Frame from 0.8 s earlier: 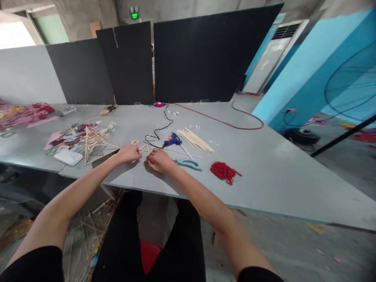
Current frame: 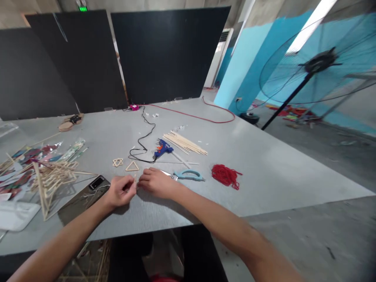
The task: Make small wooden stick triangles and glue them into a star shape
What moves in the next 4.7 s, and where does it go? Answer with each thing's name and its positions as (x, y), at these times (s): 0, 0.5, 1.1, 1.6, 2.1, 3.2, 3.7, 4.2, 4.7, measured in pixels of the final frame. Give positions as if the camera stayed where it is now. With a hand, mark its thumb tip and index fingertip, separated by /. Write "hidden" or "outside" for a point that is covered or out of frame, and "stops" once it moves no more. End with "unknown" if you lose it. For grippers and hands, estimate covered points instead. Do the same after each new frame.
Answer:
short wooden stick: hidden (152, 196) (153, 199) (151, 191) (143, 189) stops
left hand: (136, 185)/(132, 190) (148, 199)/(147, 204) (148, 197)/(154, 196) (147, 192)/(148, 193) (139, 191)/(140, 190) (142, 183)/(142, 178) (134, 183)/(133, 183) stops
right hand: (141, 188)/(142, 188) (141, 188)/(138, 186) (146, 182)/(139, 180) (149, 172)/(144, 172) (154, 183)/(146, 176) (153, 176)/(146, 175) (152, 179)/(147, 174) (153, 182)/(147, 182) (143, 183)/(141, 184)

